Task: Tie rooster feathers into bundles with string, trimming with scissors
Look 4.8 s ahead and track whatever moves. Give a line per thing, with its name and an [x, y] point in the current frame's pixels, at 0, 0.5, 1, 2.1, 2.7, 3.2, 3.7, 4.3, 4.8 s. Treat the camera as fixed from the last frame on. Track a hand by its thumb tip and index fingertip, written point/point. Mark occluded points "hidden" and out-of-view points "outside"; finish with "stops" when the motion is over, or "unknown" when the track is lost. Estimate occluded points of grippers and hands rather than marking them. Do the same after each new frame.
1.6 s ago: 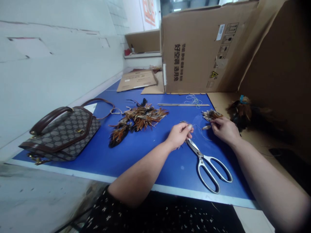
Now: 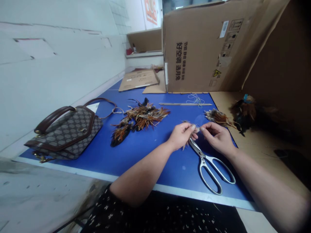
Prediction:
small bundle of brown rooster feathers: [190, 136] [190, 138] [189, 138] [189, 139] [192, 140] [206, 123] [195, 130] [200, 126] [196, 134]
left hand: [197, 125]/[197, 130] [199, 130]/[196, 135] [199, 129]/[197, 133] [199, 130]/[196, 134] [201, 135]/[196, 142] [196, 135]/[198, 139] [187, 119]/[187, 119] [192, 128]/[192, 132] [199, 132]/[201, 131]
right hand: [201, 129]/[202, 131] [201, 133]/[199, 133] [201, 132]/[198, 127] [200, 134]/[194, 129] [201, 134]/[199, 136] [220, 118]/[220, 120] [209, 125]/[209, 127] [215, 122]/[214, 123] [202, 132]/[201, 133]

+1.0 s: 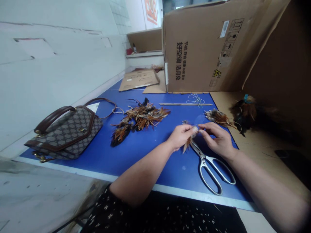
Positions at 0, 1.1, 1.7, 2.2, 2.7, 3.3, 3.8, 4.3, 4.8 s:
small bundle of brown rooster feathers: [190, 138] [189, 139] [192, 140] [206, 123] [195, 130] [201, 127] [196, 134] [192, 134] [190, 135]
left hand: [199, 129]/[197, 134] [200, 130]/[196, 134] [201, 135]/[196, 142] [196, 135]/[198, 139] [188, 119]/[187, 119] [192, 128]/[193, 133] [199, 133]/[201, 131] [199, 128]/[197, 133] [200, 128]/[197, 134]
right hand: [201, 132]/[198, 127] [200, 134]/[194, 129] [201, 134]/[199, 136] [221, 118]/[221, 120] [210, 126]/[209, 127] [216, 122]/[215, 123] [203, 132]/[201, 133] [204, 132]/[199, 125] [203, 132]/[197, 124]

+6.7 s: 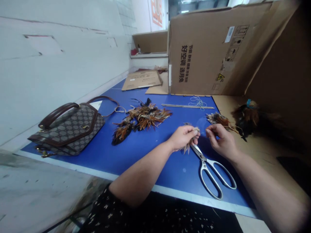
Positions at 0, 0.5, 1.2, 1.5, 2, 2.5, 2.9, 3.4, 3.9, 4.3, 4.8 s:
small bundle of brown rooster feathers: [190, 139] [187, 135] [187, 136] [189, 138] [189, 137] [190, 140] [197, 146] [195, 138] [197, 139] [196, 132] [196, 132]
left hand: [201, 131]/[199, 135] [196, 126]/[195, 131] [197, 128]/[196, 132] [199, 131]/[197, 135] [199, 131]/[198, 134] [199, 134]/[194, 141] [202, 146]/[200, 150] [196, 135]/[196, 141] [200, 136]/[200, 140] [198, 130]/[199, 133] [200, 126]/[198, 131]
right hand: [207, 132]/[208, 132] [219, 125]/[218, 125] [214, 126]/[212, 123] [200, 137]/[194, 133] [203, 135]/[203, 139] [204, 136]/[203, 138] [202, 138]/[202, 141] [200, 142]/[199, 144] [203, 135]/[202, 139] [199, 141]/[200, 144] [200, 139]/[196, 136]

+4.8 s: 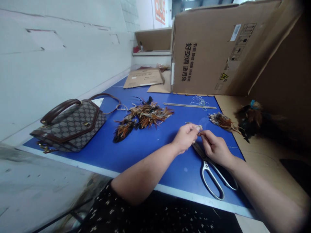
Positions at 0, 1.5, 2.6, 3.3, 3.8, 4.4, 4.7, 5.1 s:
small bundle of brown rooster feathers: [198, 131] [199, 130] [197, 132] [199, 140] [198, 136] [197, 133] [197, 133] [195, 138]
right hand: [203, 139]/[198, 136] [204, 137]/[202, 139] [202, 139]/[204, 143] [203, 139]/[205, 143] [203, 136]/[203, 141] [202, 139]/[202, 143] [201, 138]/[201, 143] [201, 138]/[200, 137]

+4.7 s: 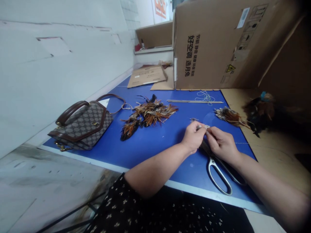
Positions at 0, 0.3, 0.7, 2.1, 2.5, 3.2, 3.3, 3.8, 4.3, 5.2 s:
small bundle of brown rooster feathers: [203, 129] [201, 134] [202, 132] [204, 130] [204, 133] [201, 137] [201, 137] [202, 143] [200, 145] [199, 148]
right hand: [207, 134]/[207, 139] [207, 134]/[206, 133] [204, 136]/[203, 133] [209, 132]/[208, 135] [207, 134]/[208, 139] [213, 132]/[212, 135] [212, 132]/[211, 133] [210, 130]/[211, 137] [214, 130]/[218, 136] [214, 129]/[212, 129]

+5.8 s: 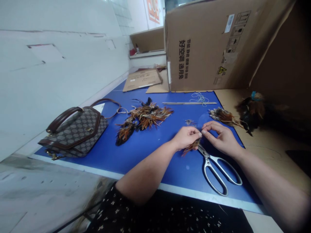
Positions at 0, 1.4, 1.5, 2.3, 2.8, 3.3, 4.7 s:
small bundle of brown rooster feathers: [193, 144] [199, 134] [199, 134] [202, 146] [198, 136] [197, 136] [198, 145]
left hand: [206, 134]/[200, 137] [203, 128]/[201, 128] [203, 128]/[201, 128] [213, 138]/[209, 138] [206, 129]/[203, 128] [204, 128]/[202, 128] [205, 129]/[201, 132]
right hand: [203, 132]/[204, 134] [204, 131]/[204, 130] [204, 131]/[204, 130] [206, 129]/[204, 129] [205, 130]/[204, 132] [205, 130]/[205, 130] [207, 135]/[211, 139]

